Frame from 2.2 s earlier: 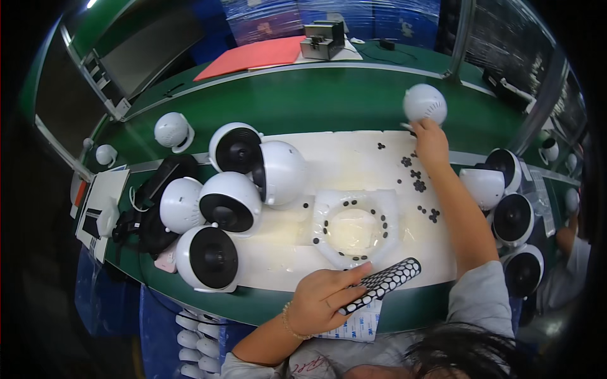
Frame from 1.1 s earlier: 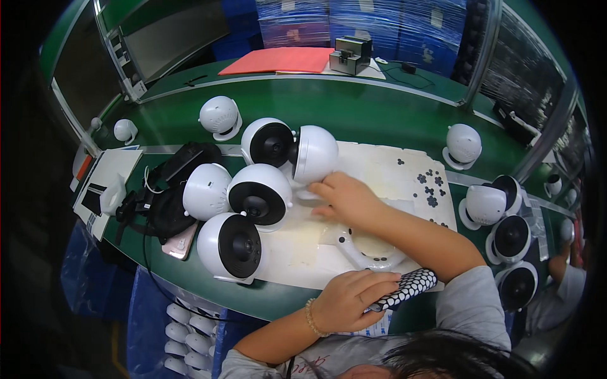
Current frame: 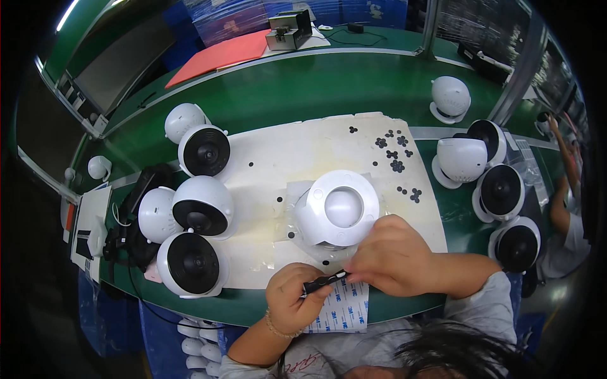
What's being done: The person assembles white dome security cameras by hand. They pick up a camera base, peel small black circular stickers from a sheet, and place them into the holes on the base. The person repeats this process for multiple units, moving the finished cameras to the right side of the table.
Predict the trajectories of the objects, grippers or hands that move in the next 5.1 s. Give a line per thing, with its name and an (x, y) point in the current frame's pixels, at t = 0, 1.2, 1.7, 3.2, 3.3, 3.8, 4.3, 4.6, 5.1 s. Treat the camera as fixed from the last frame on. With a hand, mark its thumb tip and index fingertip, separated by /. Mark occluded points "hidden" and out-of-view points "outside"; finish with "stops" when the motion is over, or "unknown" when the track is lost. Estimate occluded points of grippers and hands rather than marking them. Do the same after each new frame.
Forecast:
white dome camera: (337, 211) (337, 211) (337, 213) (321, 207) (329, 207) (330, 208) (337, 211) stops
sheet of black round stickers: (327, 280) (363, 256) (362, 260) (352, 268) (354, 267) (349, 270) (344, 268) (356, 266) (357, 262)
left hand: (332, 284)/(321, 279) (336, 288)/(336, 272) (330, 283)/(328, 272) (330, 284)/(332, 272) (330, 282)/(331, 272) (332, 279)/(328, 273) (330, 276)/(318, 276) (330, 274)/(315, 274) (332, 276)/(314, 280)
right hand: (359, 279)/(350, 267) (360, 304)/(346, 304) (365, 186)/(363, 129) (356, 224)/(340, 201) (367, 231)/(363, 221) (358, 247)/(356, 241) (369, 265)/(366, 245) (385, 253)/(381, 251) (377, 227)/(375, 222)

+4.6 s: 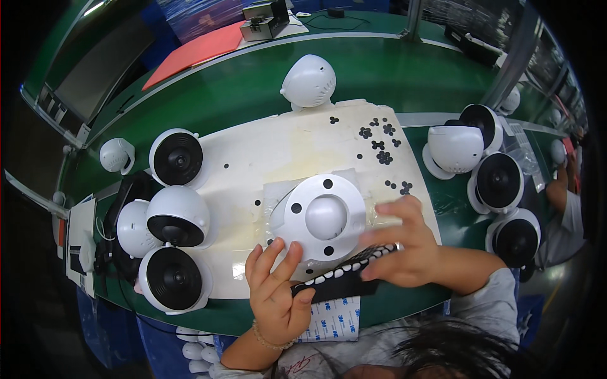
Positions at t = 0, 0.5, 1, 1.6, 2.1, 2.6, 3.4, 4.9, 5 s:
white dome camera: (319, 217) (320, 218) (321, 218) (293, 68) (320, 68) stops
white dome camera: (309, 82) (309, 82) (309, 82) (309, 82) (386, 72) (314, 218) stops
sheet of black round stickers: (342, 276) (344, 270) (347, 268) (363, 296) (365, 300) (311, 278) (314, 282) (311, 280) (309, 279)
left hand: (313, 287)/(299, 285) (316, 288)/(299, 291) (314, 288)/(305, 281) (338, 329)/(338, 318) (334, 319)/(359, 310) (293, 289)/(286, 281) (299, 287)/(289, 286) stops
right hand: (374, 262)/(369, 260) (364, 233)/(362, 226) (370, 224)/(356, 204) (300, 113)/(301, 102) (373, 86)/(378, 78) (330, 193)/(325, 178) (360, 267)/(360, 258) (358, 294)/(341, 276) (361, 279)/(345, 262)

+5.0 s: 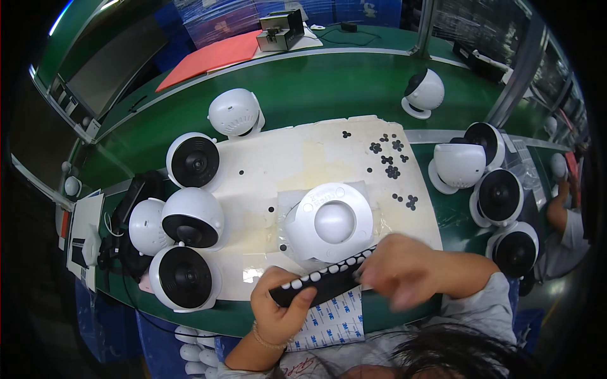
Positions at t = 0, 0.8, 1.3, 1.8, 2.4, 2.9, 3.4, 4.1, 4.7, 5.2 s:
white dome camera: (329, 224) (333, 226) (327, 226) (313, 227) (326, 224) (328, 224) (334, 222) (339, 220) (342, 203) (353, 81)
sheet of black round stickers: (322, 280) (351, 280) (348, 281) (343, 284) (339, 284) (339, 283) (328, 289) (346, 276) (349, 279) (354, 287)
left hand: (316, 288)/(304, 288) (318, 301)/(326, 287) (321, 299)/(328, 283) (322, 300)/(328, 283) (322, 292)/(326, 279) (328, 290)/(325, 281) (330, 292)/(319, 287) (328, 291)/(318, 285) (331, 300)/(324, 289) (330, 308)/(331, 294)
right hand: (372, 281)/(360, 263) (360, 202)/(366, 135) (352, 219)/(345, 170) (334, 224)/(315, 182) (356, 259)/(355, 255) (358, 274)/(353, 254) (359, 279)/(351, 274) (374, 240)/(373, 231) (375, 181)/(366, 183) (355, 124)/(360, 122)

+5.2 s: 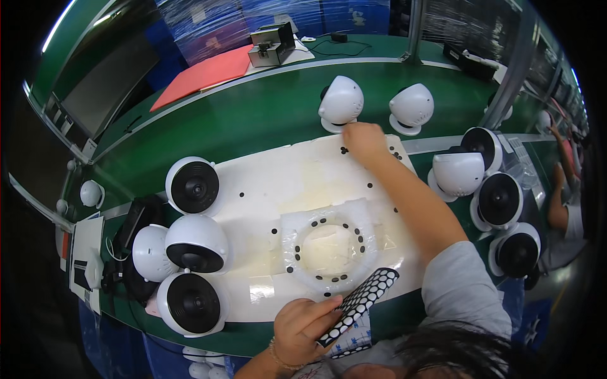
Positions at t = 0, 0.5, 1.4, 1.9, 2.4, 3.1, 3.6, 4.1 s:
white dome camera: (412, 107) (399, 119) (335, 256) (335, 256) (335, 256) (336, 253) stops
sheet of black round stickers: (360, 303) (364, 300) (317, 323) (353, 298) (331, 315) (361, 299) stops
left hand: (338, 326)/(338, 312) (346, 324)/(340, 306) (331, 315)/(330, 304) (334, 318)/(327, 310) (342, 321)/(322, 316) (342, 320)/(330, 314) (334, 319)/(329, 314) (331, 318)/(330, 313)
right hand: (350, 137)/(354, 134) (399, 118)/(404, 110) (346, 326)/(333, 320) (360, 331)/(347, 338) (357, 325)/(339, 328) (370, 226)/(370, 173) (370, 224)/(371, 169) (370, 227)/(369, 196)

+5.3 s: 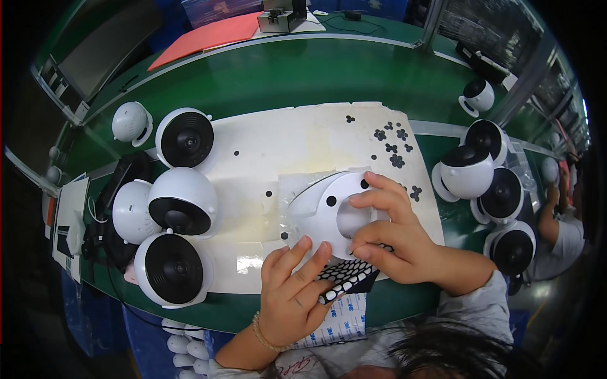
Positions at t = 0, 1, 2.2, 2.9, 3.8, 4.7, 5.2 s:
white dome camera: (334, 213) (340, 211) (343, 212) (342, 212) (341, 212) (343, 213) (353, 152)
sheet of black round stickers: (347, 278) (344, 278) (358, 270) (358, 270) (358, 271) (356, 273) (361, 280)
left hand: (329, 292)/(322, 284) (339, 286)/(311, 287) (342, 287)/(302, 292) (343, 287)/(304, 291) (343, 286)/(304, 292) (343, 289)/(306, 293) (347, 310)/(319, 297)
right hand: (361, 254)/(360, 249) (371, 271)/(373, 253) (381, 232)/(383, 226) (380, 231)/(381, 226) (381, 230)/(382, 224) (378, 228)/(382, 213) (396, 140)/(388, 146)

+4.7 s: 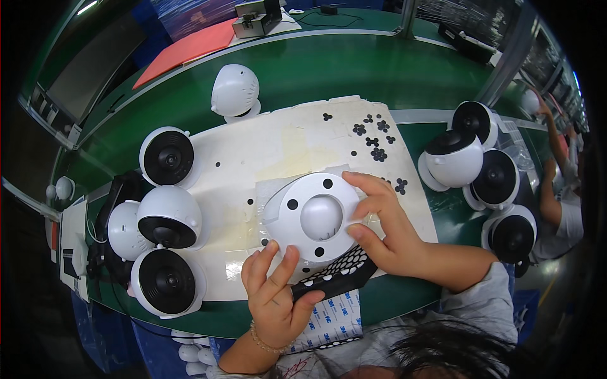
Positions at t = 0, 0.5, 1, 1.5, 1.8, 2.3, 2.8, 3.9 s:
white dome camera: (314, 217) (324, 152) (366, 69) (385, 66) stops
white dome camera: (235, 92) (235, 92) (235, 92) (288, 92) (310, 212) (313, 215) (313, 215) (314, 221)
sheet of black round stickers: (338, 275) (343, 282) (351, 298) (341, 287) (329, 286) (316, 284) (308, 287) (333, 275)
left hand: (325, 292)/(289, 298) (331, 313)/(302, 301) (326, 320)/(343, 304) (310, 311)/(327, 292) (308, 305)/(311, 287) (303, 292)/(288, 289) (308, 290)/(292, 284) (307, 297)/(313, 281)
right hand: (354, 229)/(356, 213) (368, 135)/(361, 141) (330, 101)/(338, 98) (304, 75)/(305, 77) (342, 178)/(334, 180) (354, 275)/(347, 242) (352, 270)/(335, 266) (342, 190)/(329, 129)

